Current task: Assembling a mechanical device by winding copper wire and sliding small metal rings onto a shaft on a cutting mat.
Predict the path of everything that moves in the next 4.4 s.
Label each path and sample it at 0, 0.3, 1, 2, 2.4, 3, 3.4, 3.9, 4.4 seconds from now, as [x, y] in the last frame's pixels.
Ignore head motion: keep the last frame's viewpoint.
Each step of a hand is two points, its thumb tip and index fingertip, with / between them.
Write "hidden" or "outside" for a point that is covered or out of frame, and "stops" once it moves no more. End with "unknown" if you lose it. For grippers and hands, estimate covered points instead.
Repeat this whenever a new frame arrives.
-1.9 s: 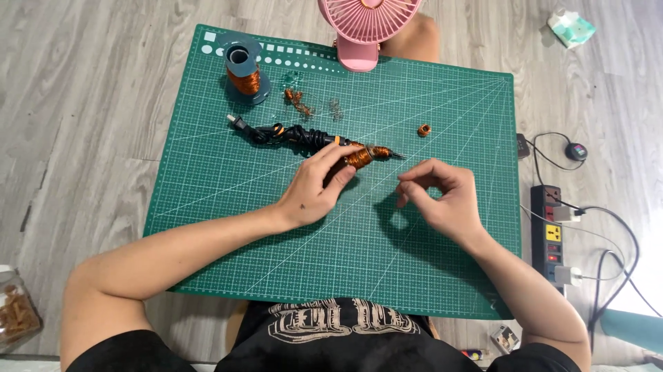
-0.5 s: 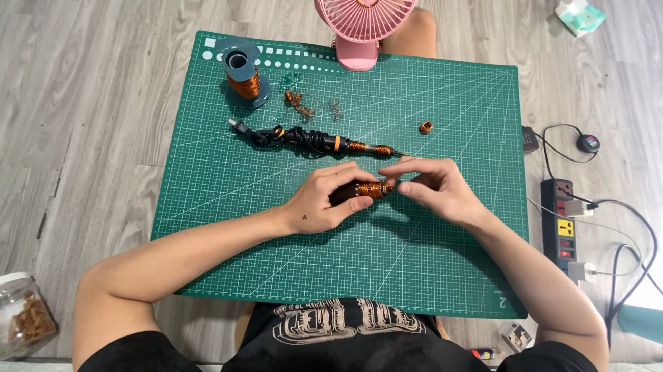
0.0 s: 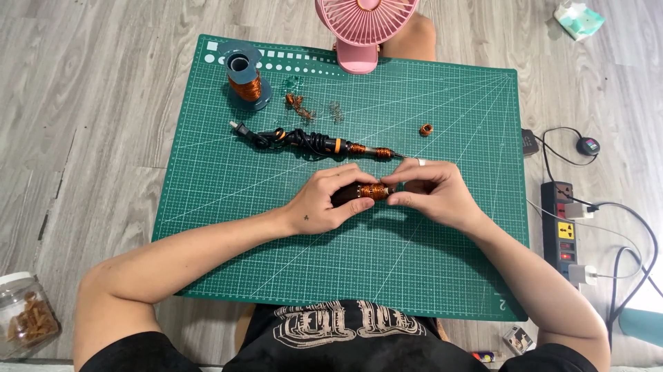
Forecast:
brown pointed tool with copper winding: [353, 192] [353, 191] [347, 202] [347, 202] [348, 203] [347, 214] [351, 223] [350, 202] [349, 189]
left hand: [373, 199]/[379, 187] [373, 200]/[378, 185] [379, 209]/[369, 199] [374, 210]/[369, 201] [374, 213]/[370, 204] [368, 227]/[367, 221] [369, 231]/[375, 219] [369, 202]/[373, 195] [368, 191]/[379, 186]
right hand: [386, 200]/[382, 182] [382, 203]/[382, 185] [373, 209]/[372, 193] [380, 212]/[374, 200] [381, 212]/[378, 209] [379, 226]/[377, 226] [376, 239]/[378, 242] [385, 217]/[383, 219] [380, 199]/[377, 200]

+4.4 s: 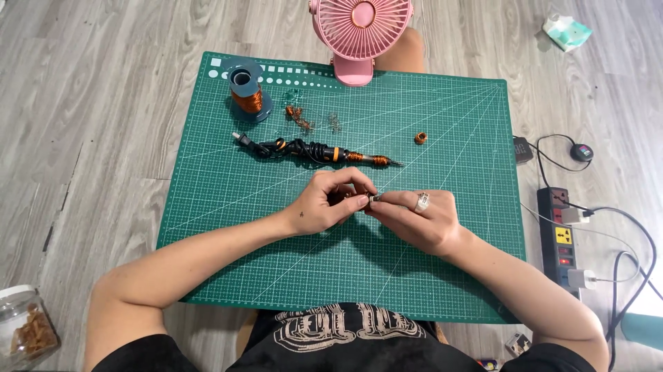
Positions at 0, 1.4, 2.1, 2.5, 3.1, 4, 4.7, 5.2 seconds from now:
left hand: [365, 197]/[375, 192] [365, 198]/[368, 190] [366, 199]/[369, 189] [369, 198]/[372, 189] [367, 197]/[371, 185] [371, 199]/[374, 192] [370, 212]/[375, 209] [370, 212]/[377, 208]
right hand: [376, 204]/[373, 205] [376, 202]/[375, 205] [376, 201]/[378, 205] [377, 200]/[378, 206] [377, 199]/[375, 204] [379, 205]/[378, 209] [375, 222]/[376, 229] [380, 225]/[376, 228]

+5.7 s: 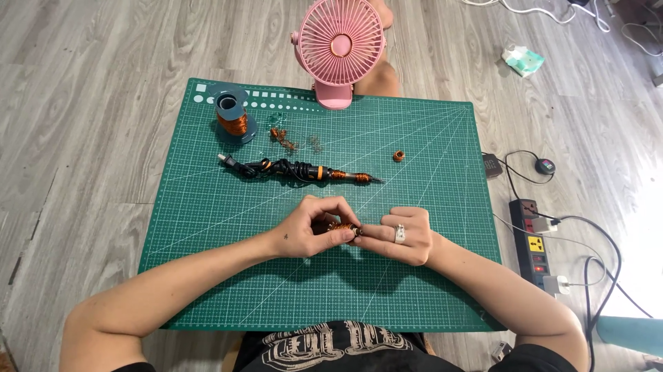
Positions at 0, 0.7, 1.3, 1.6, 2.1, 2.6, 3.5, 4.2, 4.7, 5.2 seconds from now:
brown pointed tool with copper winding: [330, 226] [331, 225] [329, 223] [330, 225] [337, 221] [315, 192] [331, 218] [330, 217] [325, 208] [311, 186]
left hand: [352, 231]/[356, 226] [352, 228]/[356, 223] [350, 224]/[352, 215] [352, 230]/[355, 220] [358, 225]/[359, 208] [340, 191]/[337, 182] [350, 222]/[353, 210] [350, 227]/[352, 207] [348, 214]/[344, 197] [318, 168]/[322, 165]
right hand: [361, 241]/[357, 242] [361, 232]/[366, 237] [361, 226]/[364, 229] [371, 206]/[366, 209] [379, 197]/[377, 195] [391, 179]/[392, 180] [488, 152]/[479, 157] [462, 172]/[475, 172] [451, 179]/[463, 182] [402, 194]/[405, 194]

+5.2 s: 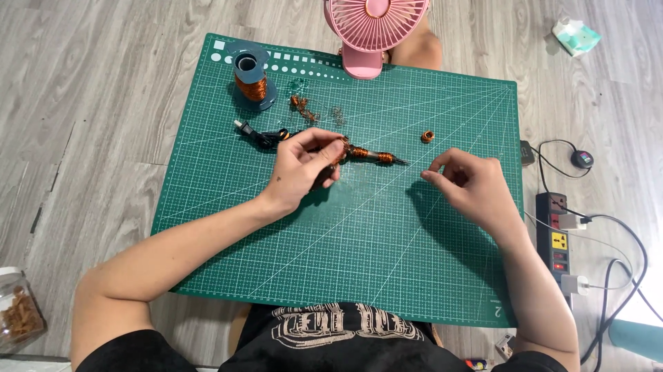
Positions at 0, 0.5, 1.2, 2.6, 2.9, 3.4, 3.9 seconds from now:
brown pointed tool with copper winding: [331, 161] [348, 207] [338, 192] [345, 187] [348, 184] [344, 181] [341, 179]
left hand: [340, 142]/[345, 138] [365, 214]/[381, 190] [318, 202]/[328, 179] [359, 180]/[360, 174] [362, 186]/[369, 183] [361, 192]/[363, 185] [358, 190]/[358, 176]
right hand: [429, 176]/[433, 176] [463, 141]/[469, 145] [531, 155]/[546, 130] [388, 190]/[385, 184] [384, 202]/[378, 199] [384, 211]/[379, 200] [387, 224]/[376, 216]

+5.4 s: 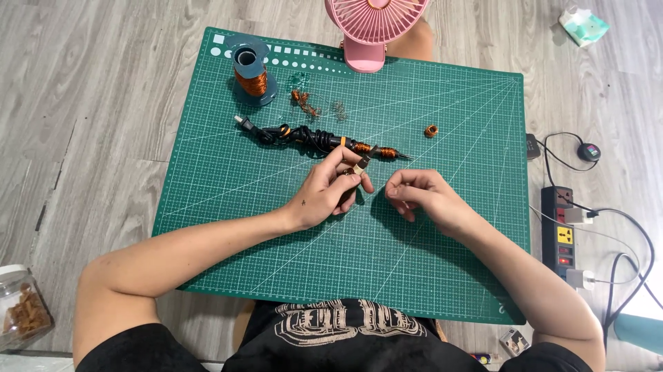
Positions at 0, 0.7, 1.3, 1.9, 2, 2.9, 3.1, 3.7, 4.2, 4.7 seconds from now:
brown pointed tool with copper winding: [351, 174] [352, 177] [351, 175] [359, 202] [360, 204] [350, 186] [355, 188] [361, 203] [356, 198] [351, 185]
left hand: [355, 174]/[363, 164] [355, 170]/[365, 167] [355, 173]/[363, 168] [373, 204]/[376, 200] [374, 208]/[377, 204] [367, 186]/[360, 178] [373, 193]/[365, 184] [376, 209]/[370, 200] [377, 202]/[371, 194] [372, 187]/[362, 180]
right hand: [391, 191]/[388, 200] [386, 193]/[384, 200] [391, 195]/[386, 204] [397, 190]/[389, 195] [395, 192]/[383, 197] [377, 196]/[371, 191] [395, 194]/[373, 191] [387, 197]/[383, 194] [378, 192]/[378, 186] [384, 186]/[376, 187]

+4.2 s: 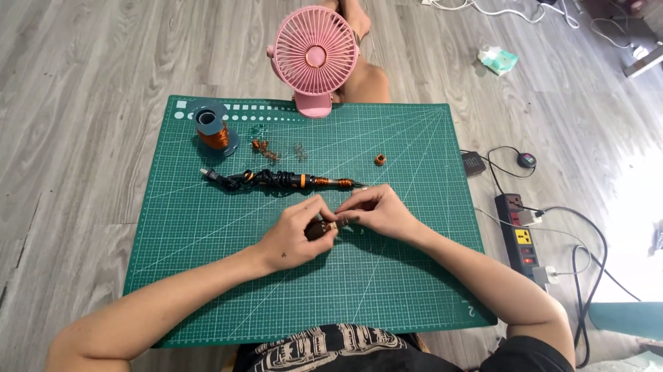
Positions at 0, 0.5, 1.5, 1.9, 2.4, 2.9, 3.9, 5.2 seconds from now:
brown pointed tool with copper winding: [318, 228] [313, 217] [307, 215] [313, 229] [313, 228] [307, 213] [300, 211] [298, 204]
left hand: [337, 229]/[332, 222] [331, 216]/[323, 211] [326, 214]/[320, 208] [331, 229]/[327, 222] [331, 229]/[324, 225] [325, 210]/[317, 209] [319, 206]/[313, 207] [311, 201]/[304, 200]
right hand: [339, 220]/[337, 214] [340, 213]/[334, 215] [345, 204]/[340, 212] [345, 197]/[335, 197] [344, 202]/[342, 204] [345, 217]/[329, 214] [346, 221]/[323, 207] [346, 219]/[326, 201]

